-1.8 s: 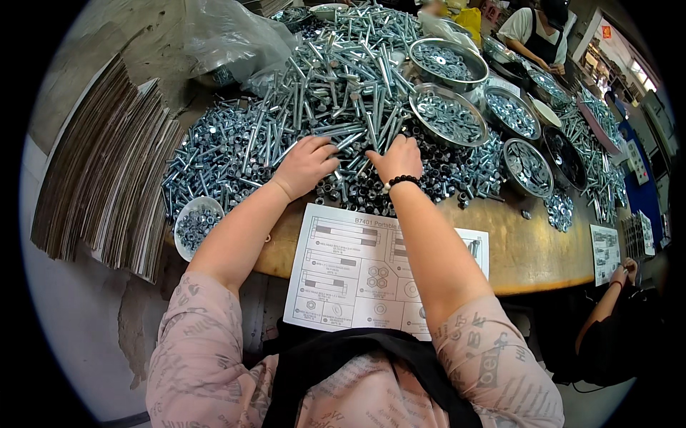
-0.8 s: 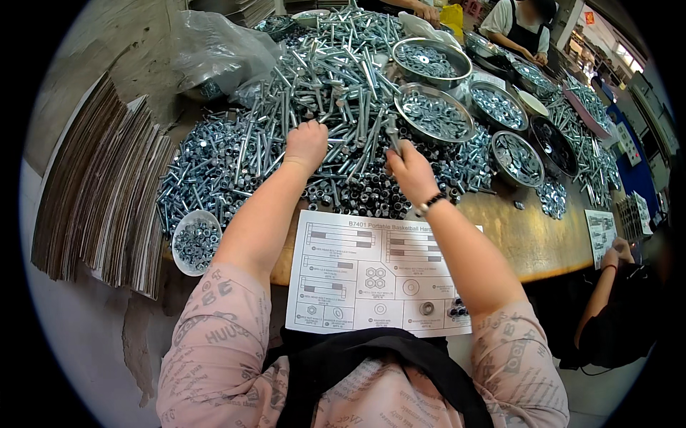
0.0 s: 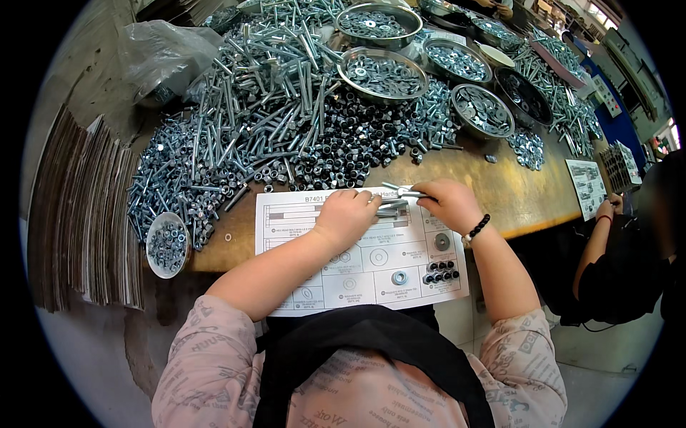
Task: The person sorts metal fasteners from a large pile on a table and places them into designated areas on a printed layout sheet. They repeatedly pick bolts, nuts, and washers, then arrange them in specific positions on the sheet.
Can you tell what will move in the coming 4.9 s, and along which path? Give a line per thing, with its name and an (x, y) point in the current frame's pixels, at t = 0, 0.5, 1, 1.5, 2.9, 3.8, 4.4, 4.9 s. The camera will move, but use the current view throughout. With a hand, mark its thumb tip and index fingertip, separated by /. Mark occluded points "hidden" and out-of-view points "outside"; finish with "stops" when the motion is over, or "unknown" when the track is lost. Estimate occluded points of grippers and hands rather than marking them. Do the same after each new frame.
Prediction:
bunch of long silver bolts: (392, 202) (373, 214) (371, 216) (387, 213) hidden (376, 214) stops
group of large silver hex nuts: hidden hidden hidden hidden (271, 170) (313, 215) (346, 249) (344, 250)
left hand: (371, 220)/(376, 202) (351, 239)/(348, 220) (345, 225)/(357, 199) (373, 233)/(373, 201) (264, 189)/(267, 184) (284, 201)/(287, 187) (345, 261)/(349, 236) (343, 264)/(348, 234)
right hand: (421, 200)/(416, 191) (396, 199)/(395, 190) (373, 239)/(380, 232) (430, 181)/(405, 179) (289, 176)/(288, 172) (353, 256)/(353, 248) (359, 265)/(361, 248) (355, 261)/(358, 238)

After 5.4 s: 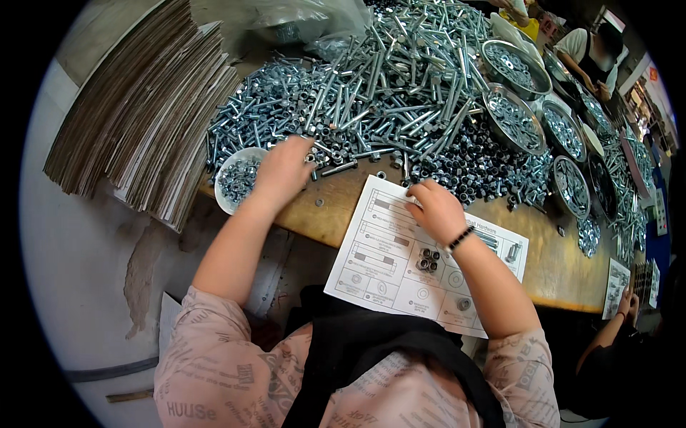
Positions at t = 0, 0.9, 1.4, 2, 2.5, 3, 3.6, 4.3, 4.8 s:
bunch of long silver bolts: (485, 240) (485, 240) (485, 240) (485, 240) (485, 240) (485, 240) (485, 240) (470, 240) (468, 241)
medium silver hex bolt: hidden (325, 168) (375, 254) (375, 257) (376, 255) (376, 255) (376, 256) (374, 256) (365, 257)
medium silver hex bolt: (339, 168) (350, 190) (375, 266) (373, 263) (374, 262) (374, 262) (374, 262) (372, 262) (364, 263)
left hand: (311, 165)/(311, 143) (324, 173)/(320, 165) (357, 254)/(359, 245) (360, 265)/(364, 248) (273, 195)/(274, 183) (262, 184)/(264, 179) (356, 264)/(364, 242) (359, 196)/(365, 176) (358, 193)/(366, 177)
right hand: (409, 206)/(411, 196) (372, 193)/(374, 191) (398, 278)/(403, 268) (399, 274)/(400, 263) (425, 270)/(429, 250) (452, 270)/(456, 255) (401, 281)/(405, 269) (480, 292)/(484, 280) (503, 329)/(510, 314)

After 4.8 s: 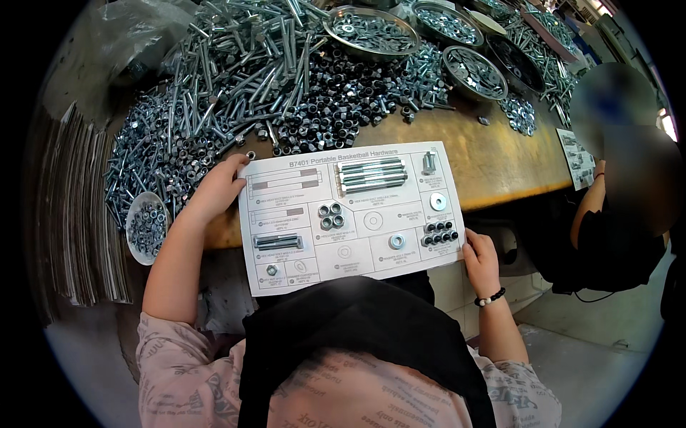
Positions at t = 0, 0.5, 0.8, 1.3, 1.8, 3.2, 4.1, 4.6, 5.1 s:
printed hardware layout sheet: (349, 216) (383, 208) (442, 196) (492, 196) (504, 185) (515, 184) stops
bunch of long silver bolts: (372, 175) (400, 170) (461, 162) (507, 163) (518, 157) (527, 156) stops
group of large silver hex nuts: (331, 216) (362, 208) (436, 193) (492, 191) (503, 179) (515, 177) stops
medium silver hex bolt: (278, 240) (306, 231) (389, 212) (460, 207) (476, 192) (492, 189) stops
medium silver hex bolt: (279, 246) (307, 238) (391, 219) (460, 214) (477, 198) (492, 194) stops
small silver nut: (272, 271) (299, 265) (383, 245) (456, 235) (473, 216) (487, 213) stops
left hand: (244, 182)/(246, 162) (259, 172)/(270, 150) (346, 157)/(352, 136) (420, 160)/(416, 136) (342, 167)/(345, 140) (286, 196)/(294, 176) (277, 196)/(282, 176) (350, 153)/(358, 133) (406, 108)/(407, 109)
right hand: (465, 247)/(466, 229) (479, 240)/(476, 225) (523, 226)/(522, 218) (528, 226)/(522, 215) (543, 214)/(537, 204) (502, 209)/(505, 209) (498, 220)/(501, 207) (445, 123)/(441, 117) (430, 116)/(427, 112)

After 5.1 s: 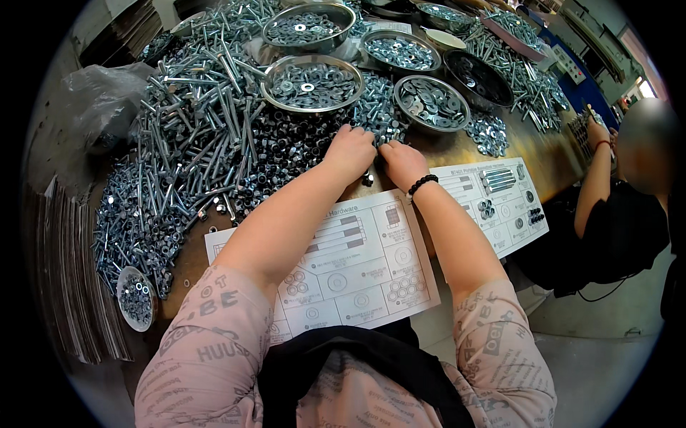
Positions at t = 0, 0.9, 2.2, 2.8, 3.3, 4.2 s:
handful of black-topped lock nuts: hidden hidden (372, 170) (398, 267) (405, 287) (405, 290)
left hand: (362, 156)/(364, 156) (387, 236)/(384, 219) (341, 196)/(342, 184) (378, 272)/(378, 258) (387, 292)/(401, 283) (323, 191)/(322, 187)
right hand: (389, 159)/(385, 155) (397, 209)/(395, 204) (378, 173)/(376, 163) (417, 276)/(412, 266) (419, 292)/(416, 282) (340, 182)/(342, 174)

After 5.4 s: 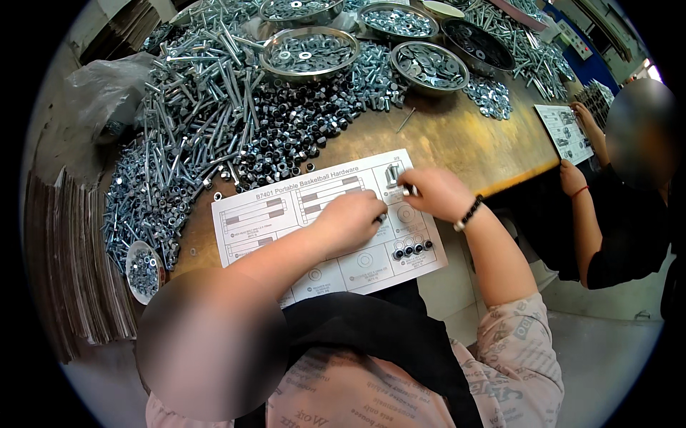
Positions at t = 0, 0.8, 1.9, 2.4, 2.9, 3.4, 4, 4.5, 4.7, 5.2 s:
handful of black-topped lock nuts: (396, 203) (413, 232) (409, 241) stops
bunch of long silver bolts: hidden hidden hidden hidden (235, 151) (342, 195) (341, 195) (341, 195) (344, 196) (332, 198)
small bunch of long silver bolts: hidden hidden hidden (230, 85) (265, 70) (347, 158) (313, 193) (374, 140) (390, 140) (334, 186)
left hand: (375, 222)/(380, 211) (397, 234)/(406, 225) (228, 141)/(209, 121) (218, 131)/(216, 128) (224, 180)/(220, 168) (324, 213)/(328, 183) (306, 183)/(314, 182) (326, 208)/(325, 198) (322, 210)/(322, 199) (313, 216)/(315, 190)
right hand: (408, 197)/(406, 185) (428, 233)/(423, 224) (252, 108)/(261, 93) (242, 98)/(250, 93) (268, 90)/(267, 93) (359, 166)/(353, 154) (316, 205)/(313, 197) (381, 162)/(376, 154) (391, 157)/(386, 152) (358, 201)/(360, 187)

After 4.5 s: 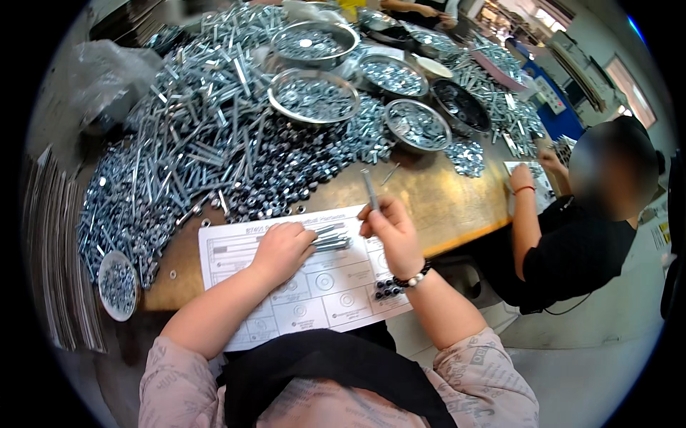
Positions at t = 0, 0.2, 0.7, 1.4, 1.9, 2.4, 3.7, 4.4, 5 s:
small bunch of long silver bolts: (371, 195) (384, 196) (327, 230) (321, 236) (324, 233) (332, 231) (331, 228) (331, 228) hidden
handful of large silver hex nuts: hidden hidden hidden hidden hidden hidden (178, 240) (188, 253) (217, 244)
left hand: (313, 249)/(313, 240) (309, 251)/(310, 241) (300, 256)/(303, 231) (301, 266)/(302, 232) (305, 263)/(305, 229) (325, 256)/(318, 229) (180, 266)/(176, 255) (189, 263)/(175, 246) (184, 261)/(178, 250)
right hand: (373, 214)/(369, 206) (383, 210)/(378, 205) (346, 246)/(349, 234) (352, 261)/(348, 224) (352, 239)/(352, 227) (368, 207)/(348, 203) (187, 227)/(187, 224) (202, 256)/(193, 243) (220, 253)/(218, 243)

